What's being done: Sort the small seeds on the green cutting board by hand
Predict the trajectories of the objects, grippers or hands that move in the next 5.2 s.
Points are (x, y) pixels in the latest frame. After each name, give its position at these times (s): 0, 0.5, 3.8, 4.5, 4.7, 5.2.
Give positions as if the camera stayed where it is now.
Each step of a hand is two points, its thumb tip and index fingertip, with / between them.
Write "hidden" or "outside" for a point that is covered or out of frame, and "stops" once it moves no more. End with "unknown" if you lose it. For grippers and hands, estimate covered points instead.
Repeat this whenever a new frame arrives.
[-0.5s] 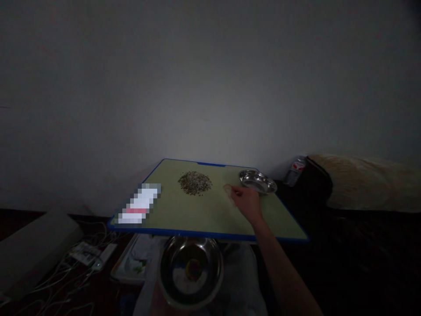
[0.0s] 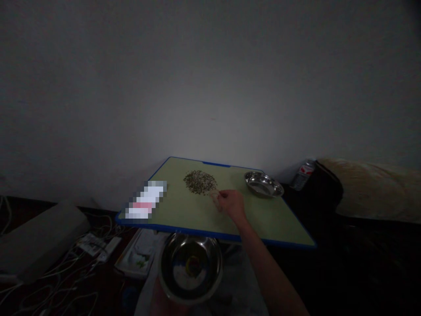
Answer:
deep round stainless steel bowl: (191, 267) (187, 263) hidden (182, 262) stops
small clear plastic scraper: (216, 197) (214, 197) (205, 195) stops
left hand: (167, 264)/(181, 242) (190, 271)/(177, 240) unknown
right hand: (216, 194)/(216, 200) (218, 195)/(214, 194) (207, 191)/(204, 194) stops

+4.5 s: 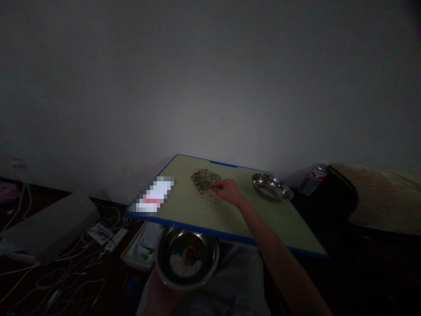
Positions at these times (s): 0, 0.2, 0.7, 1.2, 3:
small clear plastic scraper: (212, 190) (212, 190) (212, 190) (211, 187) (223, 192)
right hand: (215, 190)/(209, 189) (214, 190)/(209, 189) (214, 189)/(209, 189) (211, 189)/(205, 188) (230, 197)/(221, 190)

